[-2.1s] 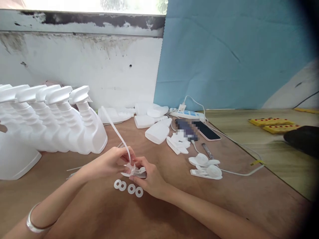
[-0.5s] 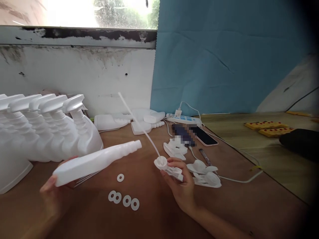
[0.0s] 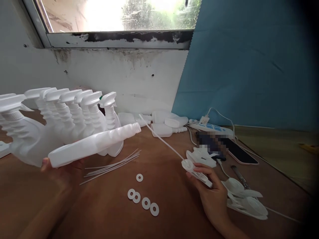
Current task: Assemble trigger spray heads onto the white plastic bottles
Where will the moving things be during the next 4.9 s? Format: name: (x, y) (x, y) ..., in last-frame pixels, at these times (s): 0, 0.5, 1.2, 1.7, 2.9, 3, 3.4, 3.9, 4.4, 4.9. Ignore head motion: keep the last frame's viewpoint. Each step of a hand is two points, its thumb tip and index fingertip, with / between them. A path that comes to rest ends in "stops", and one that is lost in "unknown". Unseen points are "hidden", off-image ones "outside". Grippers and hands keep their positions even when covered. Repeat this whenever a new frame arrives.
white plastic bottle: (92, 145) (89, 143) (92, 144) (85, 148) (143, 164) (144, 164) (145, 162) (146, 164) (148, 159) (146, 161)
left hand: (46, 156)/(70, 147) (44, 155)/(69, 144) (44, 151)/(73, 141) (36, 151)/(67, 138) (109, 155)/(114, 154) (110, 156)/(115, 155) (114, 157)/(118, 152) (121, 160)/(119, 152) (123, 162)/(118, 153) (122, 167)/(115, 164)
right hand: (191, 173)/(196, 172) (188, 174)/(194, 173) (189, 172)/(196, 168) (191, 172)/(196, 170) (190, 173)/(189, 167) (190, 172)/(189, 168) (187, 175)/(189, 167) (184, 179)/(187, 169) (186, 174)/(185, 168) (188, 173)/(185, 166)

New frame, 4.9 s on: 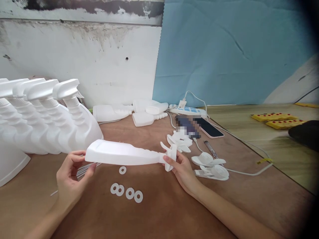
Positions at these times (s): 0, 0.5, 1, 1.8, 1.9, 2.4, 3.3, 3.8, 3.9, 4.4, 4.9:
white trigger spray head with dip tube: (170, 157) (169, 156) (168, 159) (168, 158) (168, 160) (169, 160) (166, 169) outside outside outside outside
white plastic bottle: (122, 154) (120, 156) (117, 166) (120, 157) (119, 157) (117, 155) (96, 182) (55, 169) (26, 168) outside outside
left hand: (96, 165)/(87, 164) (95, 162)/(88, 144) (94, 175)/(94, 166) (97, 160)/(91, 143) (96, 160)/(91, 143) (93, 164)/(88, 144) (134, 181)/(148, 154) (63, 134)/(49, 127) (12, 125)/(7, 122) outside unknown
right hand: (165, 156)/(164, 150) (166, 156)/(166, 151) (164, 156)/(162, 155) (160, 163)/(159, 156) (160, 163)/(160, 159) (161, 162)/(159, 161) (157, 155)/(148, 158) (137, 158)/(136, 155) (134, 167)/(133, 165) (132, 174)/(128, 171) (132, 174)/(129, 175)

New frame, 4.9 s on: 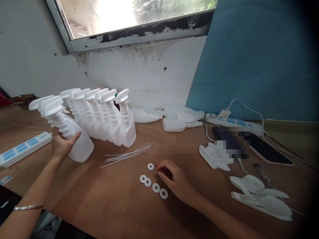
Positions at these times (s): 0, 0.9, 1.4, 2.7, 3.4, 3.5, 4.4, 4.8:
white plastic bottle: (83, 142) (93, 144) stops
white trigger spray head: hidden hidden hidden (175, 162) (176, 161) (177, 161) (156, 155) (156, 159)
white ring gasket: (151, 167) (151, 167) (151, 167) (151, 167) (154, 165) (154, 164) (151, 154) (154, 160)
right hand: (161, 172)/(159, 171) (153, 216)/(139, 189) (183, 163)/(190, 146) (178, 168)/(177, 157) (182, 168)/(178, 155) (182, 167)/(178, 155) (161, 158)/(156, 150) (160, 162)/(155, 154)

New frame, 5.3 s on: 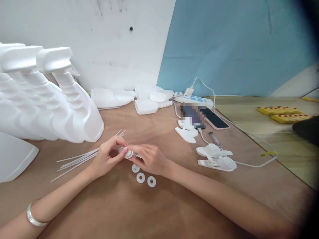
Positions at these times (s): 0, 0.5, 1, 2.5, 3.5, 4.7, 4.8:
left hand: (126, 149)/(125, 149) (127, 152)/(127, 152) (128, 155)/(128, 150) (128, 157)/(131, 156) (128, 159)/(127, 158) (130, 162)/(131, 158) (129, 162)/(131, 158)
right hand: (131, 157)/(128, 150) (132, 158)/(129, 151) (133, 157)/(131, 150) (131, 159)/(128, 154) (131, 161)/(130, 156) (131, 138)/(127, 136) (124, 141)/(119, 137)

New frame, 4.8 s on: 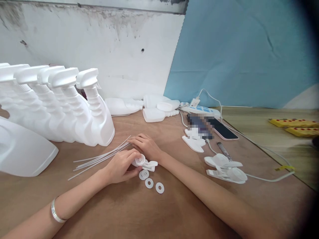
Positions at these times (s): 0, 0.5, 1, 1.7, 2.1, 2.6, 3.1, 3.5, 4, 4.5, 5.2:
white trigger spray head: (144, 162) (144, 163) (144, 160) (137, 153) (136, 151) (135, 152) (135, 152) (135, 153) (135, 152) (138, 152) (138, 152)
thin white dip tube: hidden hidden (145, 141) (144, 128) (145, 113) (145, 108) (136, 118) (104, 158) (124, 128) (130, 122) (127, 122)
left hand: (140, 166)/(141, 162) (140, 168)/(141, 162) (141, 165)/(140, 154) (138, 156)/(137, 148) (138, 156)/(137, 148) (137, 156)/(137, 148) (137, 156)/(136, 150) stops
right hand: (134, 146)/(129, 143) (131, 149)/(131, 148) (135, 144)/(137, 144) (138, 142)/(139, 142) (134, 144)/(137, 143) (135, 145)/(137, 145) (136, 146)/(137, 147) (135, 147)/(138, 150) (135, 148)/(137, 150) (140, 125)/(133, 115) (130, 113)/(129, 104)

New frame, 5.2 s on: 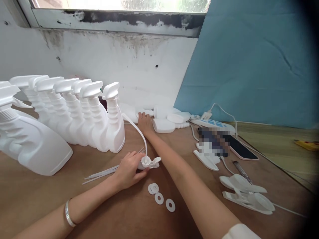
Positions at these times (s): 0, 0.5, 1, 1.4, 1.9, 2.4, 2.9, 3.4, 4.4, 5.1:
white trigger spray head: (148, 163) (148, 162) (148, 163) (145, 166) (145, 167) (146, 165) (145, 175) (141, 171) (138, 173) (139, 174)
thin white dip tube: (140, 131) (143, 132) (143, 133) (160, 136) (163, 141) (154, 146) hidden hidden hidden hidden
white plastic bottle: (132, 114) (153, 95) (230, 35) hidden hidden hidden (165, 119) (160, 126) (187, 140) (204, 163)
left hand: (146, 167)/(146, 161) (146, 168)/(147, 161) (147, 169)/(147, 162) (144, 171)/(147, 165) (144, 172)/(147, 164) (144, 169)/(146, 164) (148, 167)/(147, 171) (144, 156)/(150, 162) (147, 165)/(147, 169) (152, 173)/(144, 163)
right hand: (140, 122)/(140, 114) (148, 115)/(152, 108) (183, 74)/(184, 73) unknown

